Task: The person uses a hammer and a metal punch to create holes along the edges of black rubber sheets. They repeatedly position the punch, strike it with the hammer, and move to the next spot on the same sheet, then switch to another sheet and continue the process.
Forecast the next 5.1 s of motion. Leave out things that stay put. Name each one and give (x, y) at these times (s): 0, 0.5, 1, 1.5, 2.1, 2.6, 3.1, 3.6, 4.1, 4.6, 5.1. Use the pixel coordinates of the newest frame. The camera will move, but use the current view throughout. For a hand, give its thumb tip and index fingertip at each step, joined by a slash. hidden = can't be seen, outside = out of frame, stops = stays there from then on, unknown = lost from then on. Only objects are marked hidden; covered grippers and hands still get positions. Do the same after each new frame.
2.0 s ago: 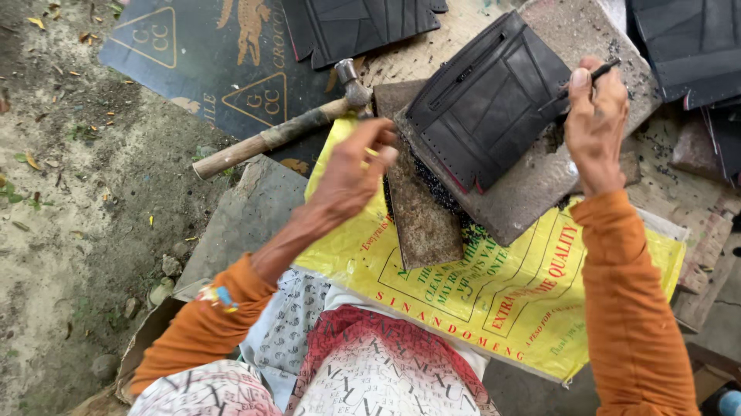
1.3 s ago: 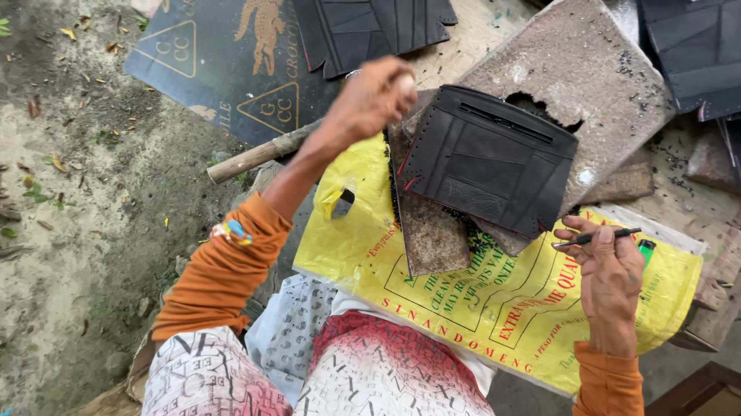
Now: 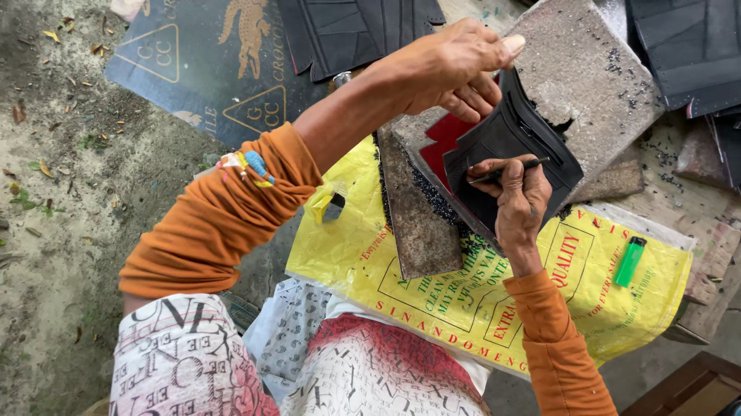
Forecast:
slim metal hole punch: (509, 169) (510, 158) (513, 159) (505, 160) (581, 146) (579, 95) (593, 125) (499, 133) (457, 133) (445, 128) (454, 134)
black rubber sheet with zipper and pockets: (509, 156) (501, 148) (502, 147) (500, 142) (494, 146) (502, 149) (498, 148) (495, 143) (494, 138) (489, 142) (489, 142)
left hand: (508, 53)/(496, 73) (440, 134)/(438, 115) (437, 126)/(434, 112) (452, 114)/(427, 115) (446, 116)/(420, 108) (446, 117)/(420, 112) (445, 113)/(419, 109) (445, 112)/(421, 106) (438, 113)/(417, 106) (398, 95)/(374, 90) (401, 100)/(416, 83)
right hand: (518, 162)/(503, 169) (517, 150)/(504, 157) (517, 151)/(507, 154) (505, 153)/(499, 158) (571, 135)/(565, 128) (552, 104)/(549, 95) (580, 121)/(577, 127) (495, 127)/(489, 131) (446, 128)/(451, 134) (438, 122)/(436, 130) (449, 126)/(449, 132)

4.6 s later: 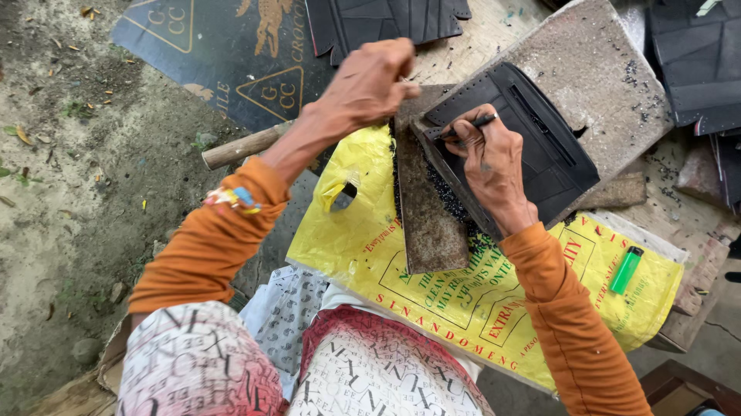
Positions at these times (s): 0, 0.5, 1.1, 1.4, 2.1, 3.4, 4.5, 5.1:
ball-peen hammer with wooden handle: (284, 132) (284, 132) (284, 132) (309, 121) hidden (398, 104) (345, 151) (348, 200)
left hand: (417, 88)/(393, 82) (420, 95)/(437, 78) (396, 97)/(388, 77) (347, 128)/(329, 98) (434, 92)/(412, 84) (413, 123)/(386, 119) (356, 171)/(341, 178) (361, 222)/(347, 219)

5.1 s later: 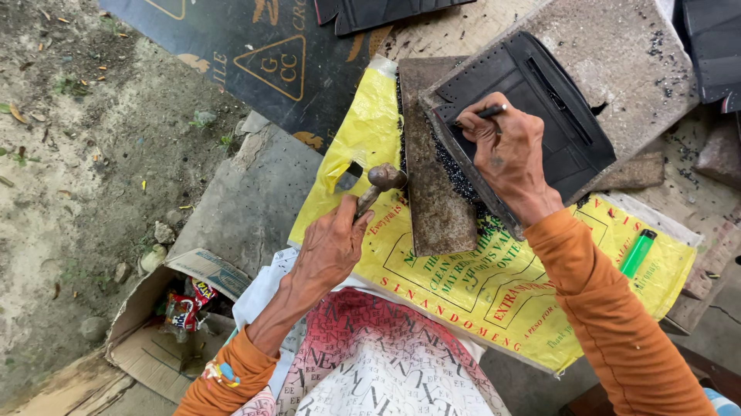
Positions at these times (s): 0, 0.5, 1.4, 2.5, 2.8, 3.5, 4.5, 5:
ball-peen hammer with wooden handle: (359, 208) (361, 209) (358, 206) (357, 204) (357, 202) (454, 103) (622, 5) (456, 72)
slim metal hole punch: (480, 116) (477, 111) (483, 110) (489, 111) (489, 109) (486, 118) (488, 108) (489, 103)
left hand: (368, 218)/(354, 214) (368, 219)/(354, 217) (368, 215)/(352, 215) (367, 214)/(352, 212) (367, 212)/(352, 210) (466, 118)/(431, 109) (586, 51)/(589, 14) (469, 96)/(424, 85)
right hand: (466, 109)/(469, 118) (461, 108)/(466, 119) (469, 104)/(471, 113) (477, 106)/(475, 115) (475, 103)/(474, 112) (476, 106)/(474, 107) (455, 129)/(471, 122) (478, 97)/(480, 105)

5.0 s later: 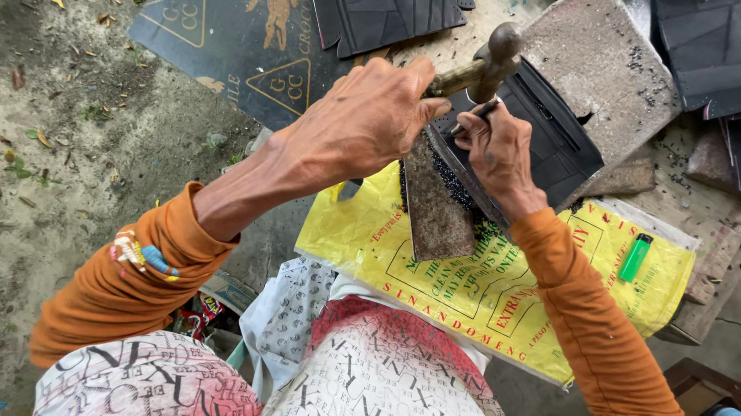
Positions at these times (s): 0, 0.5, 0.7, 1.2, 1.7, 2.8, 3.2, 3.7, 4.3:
ball-peen hammer with wooden handle: (433, 87) (418, 97) (426, 101) (457, 77) (467, 63) (392, 106) (404, 101) (471, 86) (443, 102)
slim metal hole punch: (475, 117) (476, 119) (473, 121) (469, 120) (470, 121) (488, 133) (483, 131) (474, 130) (485, 129)
left hand: (447, 108)/(407, 100) (430, 117)/(398, 107) (434, 125)/(403, 110) (477, 98)/(443, 82) (485, 78)/(465, 62) (407, 119)/(376, 118) (423, 117)/(390, 111) (489, 103)/(456, 91) (456, 120)/(423, 114)
right hand: (464, 112)/(467, 119) (467, 116)/(471, 125) (462, 117)/(465, 128) (456, 119)/(461, 124) (458, 120)/(457, 120) (478, 126)/(475, 136) (473, 128)/(474, 135) (467, 126)/(468, 136) (472, 123)/(473, 131)

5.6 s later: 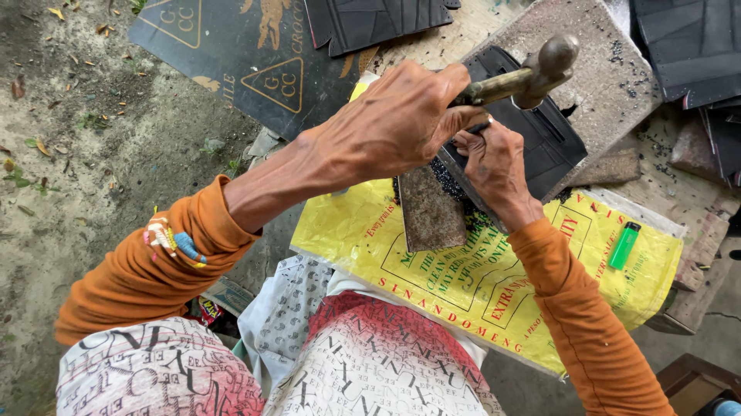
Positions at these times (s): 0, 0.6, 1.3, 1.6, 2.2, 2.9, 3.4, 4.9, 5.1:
ball-peen hammer with wooden handle: (465, 95) (486, 91) (438, 94) (475, 73) (466, 113) (390, 107) (383, 106) (431, 99) (443, 92)
slim metal hole punch: (475, 129) (474, 130) (483, 133) (476, 136) (479, 136) (479, 117) (472, 123) (460, 124) (460, 122)
black rubber sheet with zipper and pockets: (505, 127) (505, 127) (505, 127) (505, 127) (505, 127) (485, 114) (484, 107) stops
left hand: (479, 120)/(444, 101) (490, 107)/(470, 93) (452, 115)/(416, 105) (488, 106)/(455, 93) (491, 117)/(459, 106) (402, 117)/(380, 117) (393, 118)/(370, 118) (448, 118)/(409, 106) (455, 115)/(419, 104)
right hand: (464, 125)/(463, 134) (462, 129)/(464, 133) (473, 129)/(476, 140) (469, 133)/(468, 143) (471, 134)/(467, 137) (477, 106)/(473, 115) (463, 119)/(462, 128) (447, 119)/(455, 125) (448, 118)/(456, 125)

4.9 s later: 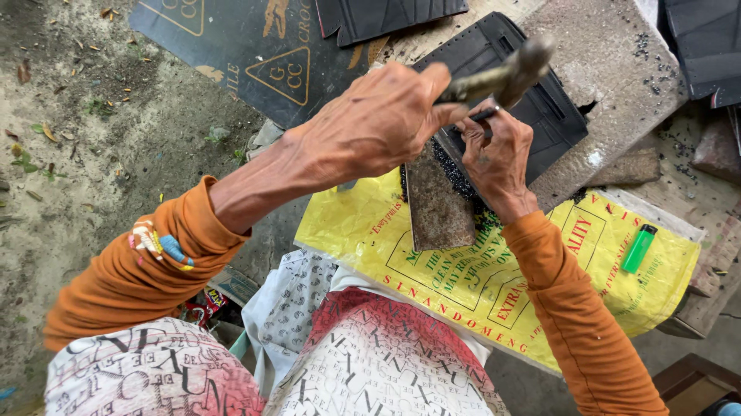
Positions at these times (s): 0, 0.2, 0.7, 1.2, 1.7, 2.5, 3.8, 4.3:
ball-peen hammer with wooden handle: (448, 92) (461, 85) (444, 99) (405, 103) (398, 110) (389, 102) (446, 99) (431, 85)
slim metal hole punch: (475, 118) (474, 116) (469, 115) (507, 120) (640, 179) (498, 129) (470, 120) (487, 123)
left hand: (465, 113)/(424, 100) (473, 110)/(435, 97) (443, 113)/(421, 106) (409, 122)/(386, 117) (401, 129)/(373, 124) (393, 121)/(368, 114) (461, 110)/(436, 90) (442, 109)/(406, 95)
right hand: (461, 113)/(470, 120) (462, 112)/(471, 119) (453, 113)/(461, 119) (502, 108)/(494, 121) (650, 171)/(633, 174) (497, 117)/(492, 128) (460, 113)/(468, 116) (476, 116)/(479, 126)

